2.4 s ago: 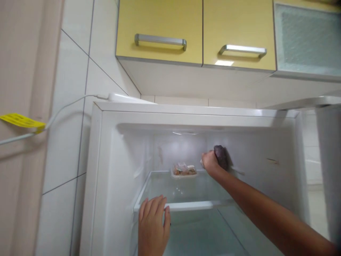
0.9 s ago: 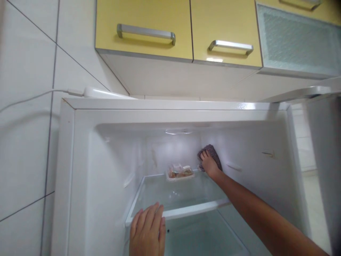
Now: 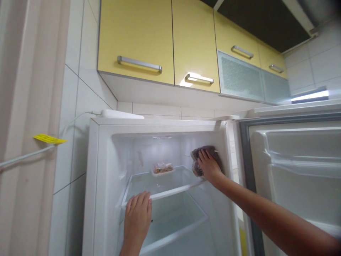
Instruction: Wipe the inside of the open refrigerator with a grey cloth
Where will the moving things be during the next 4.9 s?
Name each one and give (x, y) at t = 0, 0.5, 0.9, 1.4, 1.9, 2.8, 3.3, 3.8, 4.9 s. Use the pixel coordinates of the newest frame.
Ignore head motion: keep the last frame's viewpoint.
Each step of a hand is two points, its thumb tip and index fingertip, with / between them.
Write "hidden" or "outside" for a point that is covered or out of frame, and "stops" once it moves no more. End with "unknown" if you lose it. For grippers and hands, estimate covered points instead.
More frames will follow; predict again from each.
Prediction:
grey cloth: (207, 160) (192, 146) (186, 145) (196, 146) (211, 148) (186, 148) (191, 162) hidden (196, 138)
right hand: (202, 166)/(198, 159) (187, 149)/(185, 141) (181, 149)/(179, 146) (191, 149)/(190, 145) (204, 151)/(202, 143) (174, 153)/(174, 147) (187, 169)/(183, 168) unknown

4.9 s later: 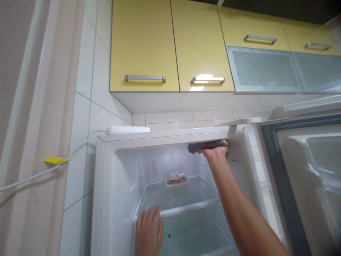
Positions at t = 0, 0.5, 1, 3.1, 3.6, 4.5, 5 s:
grey cloth: (207, 146) hidden hidden (204, 149) (206, 148) (208, 148) (181, 149)

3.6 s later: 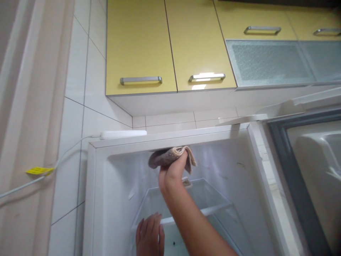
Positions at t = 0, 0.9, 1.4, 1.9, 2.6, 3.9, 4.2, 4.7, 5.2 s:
grey cloth: (207, 151) (209, 150) (183, 151) (151, 157) (141, 167) (146, 157) (140, 159) (199, 152) (173, 155)
left hand: (158, 227)/(161, 217) (158, 228)/(162, 217) (158, 229)/(162, 218) (159, 221)/(162, 211) (133, 160)/(140, 151) (130, 146)/(144, 134) (120, 150)/(134, 134) (181, 147)/(192, 131) (156, 148)/(164, 134)

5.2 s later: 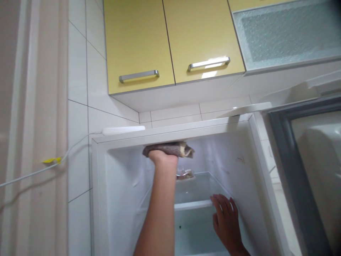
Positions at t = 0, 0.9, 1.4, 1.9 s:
grey cloth: (168, 150) (188, 145) (195, 143) (203, 144)

